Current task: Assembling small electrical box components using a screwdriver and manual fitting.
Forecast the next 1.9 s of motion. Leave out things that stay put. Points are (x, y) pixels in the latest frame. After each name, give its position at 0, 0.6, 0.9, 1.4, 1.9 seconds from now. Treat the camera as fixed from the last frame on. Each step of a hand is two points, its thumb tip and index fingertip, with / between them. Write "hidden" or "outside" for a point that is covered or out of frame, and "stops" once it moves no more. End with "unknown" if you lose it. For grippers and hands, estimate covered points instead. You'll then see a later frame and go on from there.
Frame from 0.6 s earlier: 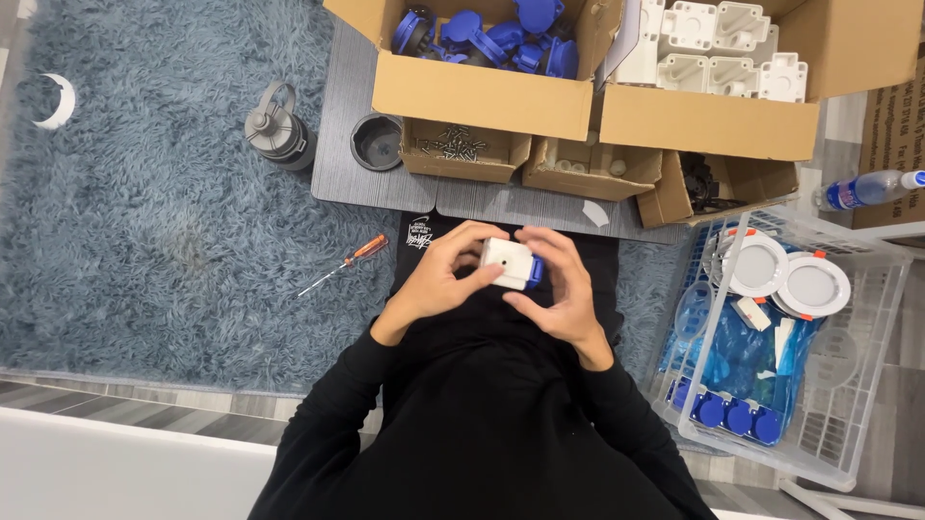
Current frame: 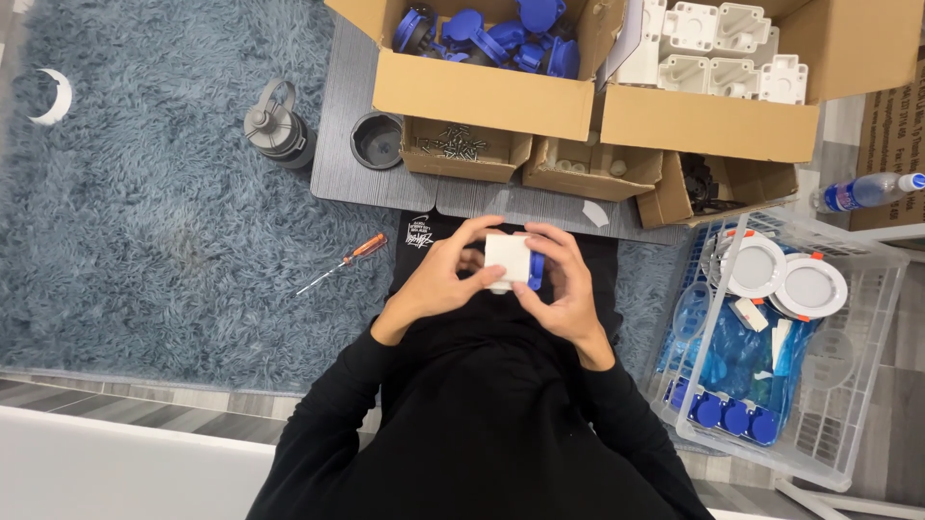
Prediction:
left hand: (502, 277)/(501, 222) (514, 294)/(512, 227) (511, 285)/(507, 225) (514, 292)/(515, 229) (500, 277)/(506, 229)

